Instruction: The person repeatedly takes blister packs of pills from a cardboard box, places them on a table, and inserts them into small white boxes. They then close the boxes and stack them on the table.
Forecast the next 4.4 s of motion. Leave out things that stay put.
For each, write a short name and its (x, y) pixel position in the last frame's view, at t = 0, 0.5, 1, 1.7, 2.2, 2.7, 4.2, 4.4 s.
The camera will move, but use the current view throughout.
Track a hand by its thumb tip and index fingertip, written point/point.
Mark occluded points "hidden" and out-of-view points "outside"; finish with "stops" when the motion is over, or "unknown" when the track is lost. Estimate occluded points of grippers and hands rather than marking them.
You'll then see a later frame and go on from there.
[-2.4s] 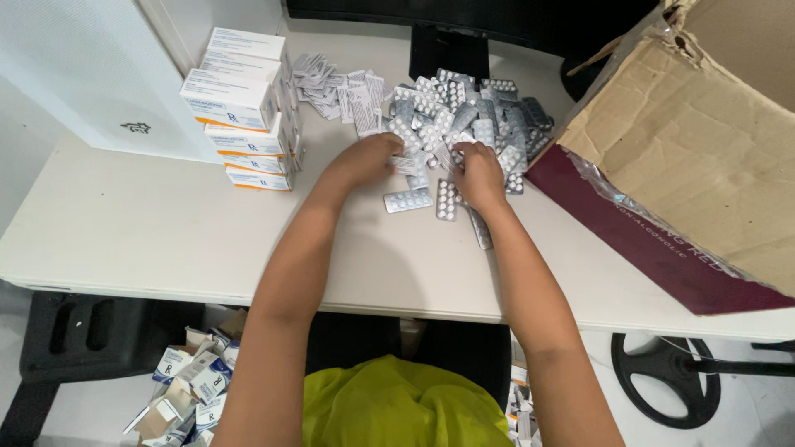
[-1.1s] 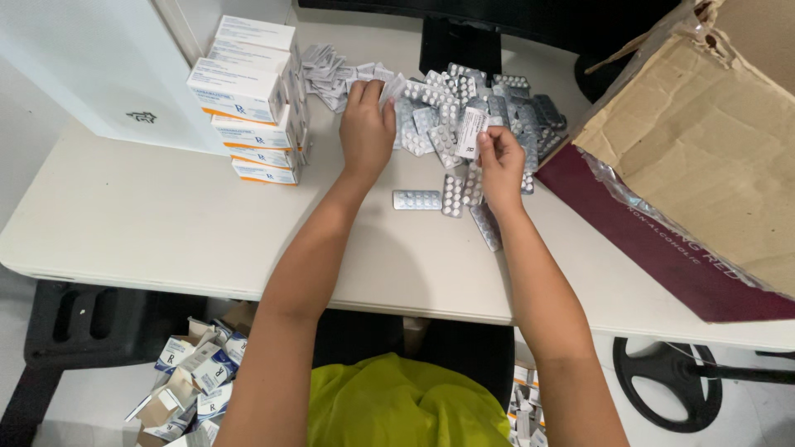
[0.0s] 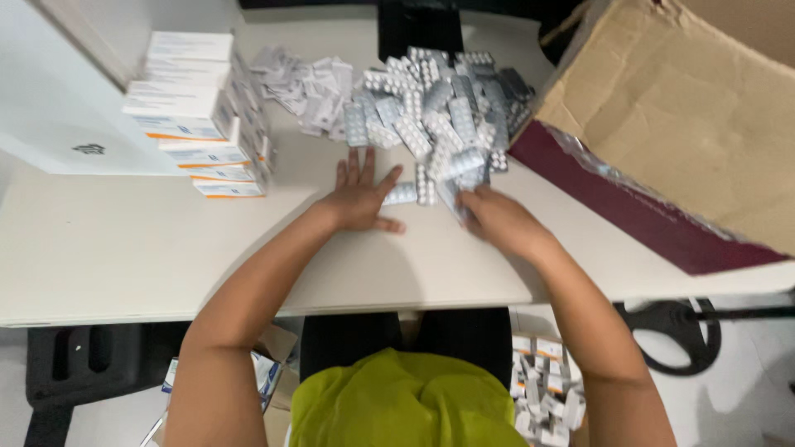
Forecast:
small white medicine box with orange stripe: hidden hidden hidden hidden (525, 365) (492, 221) (286, 118) (300, 129)
blister pack of white pills: (426, 184) (439, 154) hidden hidden hidden hidden hidden hidden
left hand: (398, 227)/(395, 166) (437, 172)/(442, 135) (647, 372)/(682, 352) (552, 371)/(560, 356) (557, 379)/(567, 363) (489, 252)/(518, 224) (280, 143)/(250, 113) (287, 151)/(268, 121)
right hand: (465, 225)/(461, 205) (486, 173)/(485, 163) (640, 348)/(642, 334) (491, 362)/(508, 350) (523, 356)/(529, 357) (506, 259)/(507, 251) (315, 102)/(318, 95) (355, 88)/(366, 92)

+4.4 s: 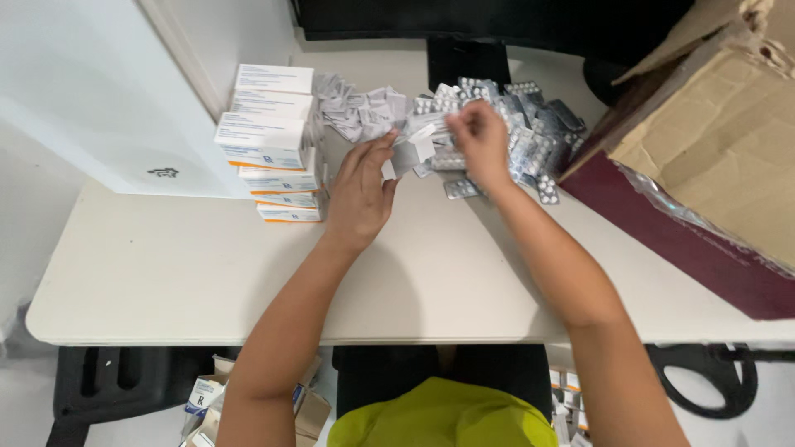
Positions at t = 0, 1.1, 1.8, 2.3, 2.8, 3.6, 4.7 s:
small white medicine box with orange stripe: (405, 156) (469, 201) (388, 188) (390, 197) stops
stack of silver pill blister packs: hidden hidden hidden (485, 175) (426, 178) stops
left hand: (394, 178)/(389, 151) (443, 219)/(457, 192) (417, 197)/(421, 150) (485, 191)/(477, 173) (438, 165)/(439, 166) (442, 168)/(444, 176) (442, 168)/(443, 172)
right hand: (448, 118)/(459, 121) (461, 196)/(476, 196) (500, 199)/(511, 180) (499, 184)/(494, 183) (483, 217)/(487, 203) (493, 187)/(500, 177) (481, 188)/(481, 178)

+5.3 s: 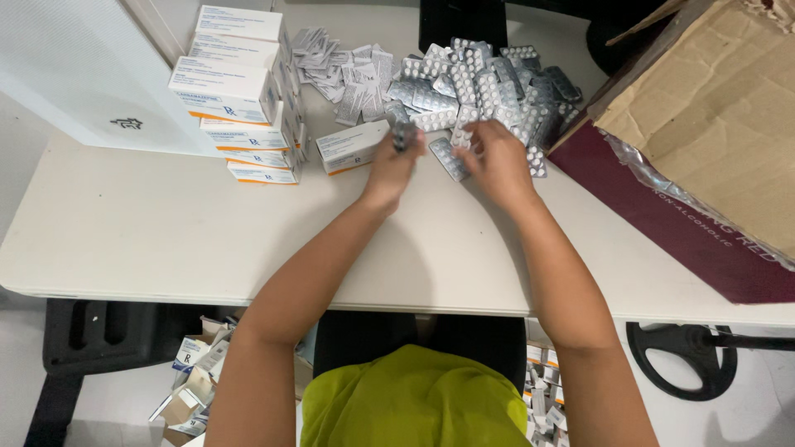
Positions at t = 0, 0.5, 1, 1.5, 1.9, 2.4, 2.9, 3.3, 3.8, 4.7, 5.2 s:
stack of silver pill blister packs: (402, 133) (405, 138) (409, 142) (406, 143) (410, 149) (415, 154) (420, 155) (413, 158) (415, 160) (410, 144) (411, 147)
left hand: (424, 137)/(425, 135) (431, 143)/(410, 130) (431, 154)/(428, 146) (419, 137)/(419, 137) (424, 148)/(414, 124) (427, 147)/(414, 125) (435, 149)/(420, 127) (426, 146)/(410, 128) (437, 155)/(418, 134) (427, 135)/(426, 120) (425, 132)/(426, 124)
right hand: (455, 156)/(463, 136) (435, 170)/(435, 166) (453, 149)/(466, 133) (431, 188)/(432, 165) (495, 185)/(503, 166) (471, 151)/(471, 141) (448, 165)/(451, 142) (451, 144)/(464, 126) (477, 138)/(483, 112) (455, 146)/(447, 131) (436, 155)/(444, 136)

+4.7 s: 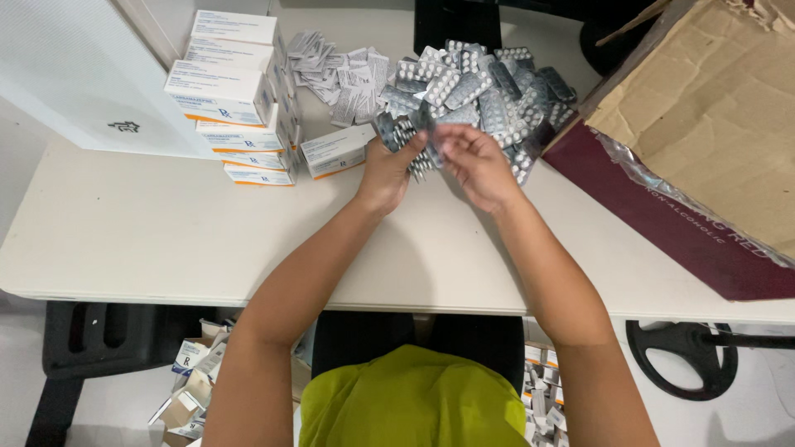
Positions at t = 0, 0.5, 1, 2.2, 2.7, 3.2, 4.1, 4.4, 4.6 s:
stack of silver pill blister packs: (405, 144) (406, 146) (429, 180) (432, 173) (432, 173) (426, 168) (417, 159) stops
left hand: (422, 135)/(420, 120) (420, 132)/(421, 124) (437, 151)/(444, 156) (449, 169)/(446, 158) (451, 168)/(445, 163) (444, 159)/(438, 151) (433, 150)/(426, 143) stops
right hand: (449, 145)/(442, 131) (430, 154)/(438, 135) (424, 221)/(424, 131) (429, 228)/(432, 123) (431, 215)/(427, 140) (438, 206)/(436, 128) (438, 170)/(436, 153) (431, 177)/(439, 154) (433, 175)/(440, 155)

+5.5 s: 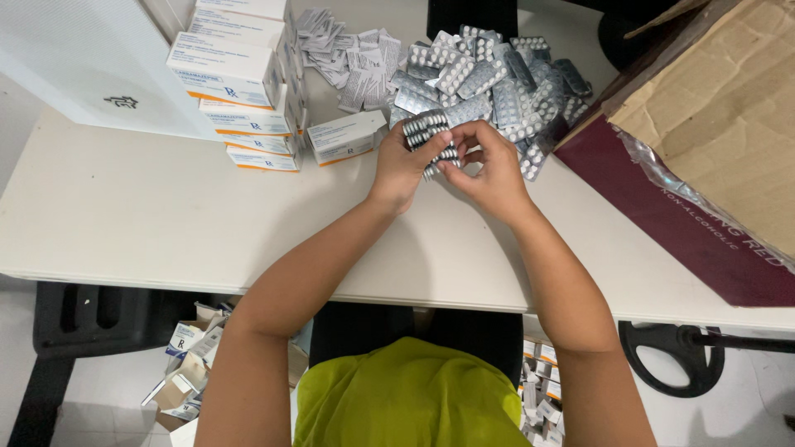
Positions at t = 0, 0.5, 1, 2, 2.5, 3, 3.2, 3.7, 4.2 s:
small white medicine box with orange stripe: (345, 138) (345, 138) (345, 138) (345, 138) (352, 135) (395, 136) (398, 139) stops
stack of silver pill blister packs: (431, 143) (431, 141) (430, 140) (432, 141) (476, 123) (441, 147) (437, 149) (434, 154) (433, 156)
left hand: (443, 133)/(435, 127) (444, 134)/(433, 125) (442, 132)/(431, 123) (452, 126)/(447, 116) (371, 140)/(393, 99) (395, 155)/(405, 119) (400, 159)/(408, 123) (402, 160)/(412, 129) (402, 162)/(408, 129)
right hand: (440, 165)/(452, 138) (433, 172)/(452, 134) (430, 176)/(452, 131) (433, 160)/(454, 127) (483, 129)/(474, 120) (452, 154)/(442, 141) (447, 154)/(442, 143) (447, 158)/(440, 151) (444, 161)/(440, 156)

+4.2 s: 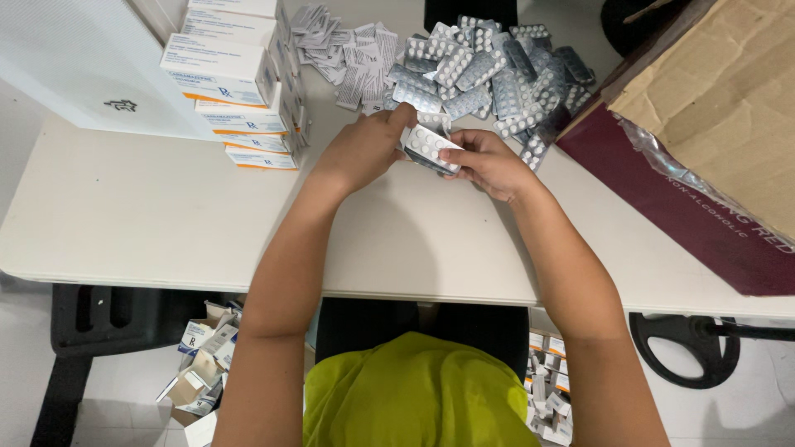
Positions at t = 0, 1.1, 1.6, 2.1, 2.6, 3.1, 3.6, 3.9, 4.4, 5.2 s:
small white medicine box with orange stripe: (397, 137) (399, 139) (413, 134) (440, 139) (451, 144) (449, 145) (454, 149) (454, 148) (449, 146) (448, 148)
stack of silver pill blister packs: (432, 149) (429, 154) (440, 147) (454, 136) (454, 130) (451, 134) (455, 140) (454, 138) hidden hidden
left hand: (401, 155)/(406, 122) (401, 158)/(407, 125) (413, 155)/(417, 123) (434, 155)/(437, 120) (454, 155)/(451, 104) (453, 155)/(446, 111) (452, 163)/(447, 136) (452, 162)/(445, 117) (449, 142)/(440, 110) (454, 157)/(446, 117)
right hand: (443, 153)/(439, 149) (439, 158)/(436, 151) (445, 153)/(459, 125) (450, 135)/(480, 97) (512, 113)/(482, 105) (477, 117)/(468, 123) (478, 119)/(469, 130) (486, 119)/(485, 105) (471, 118)/(464, 107) (458, 139)/(464, 133)

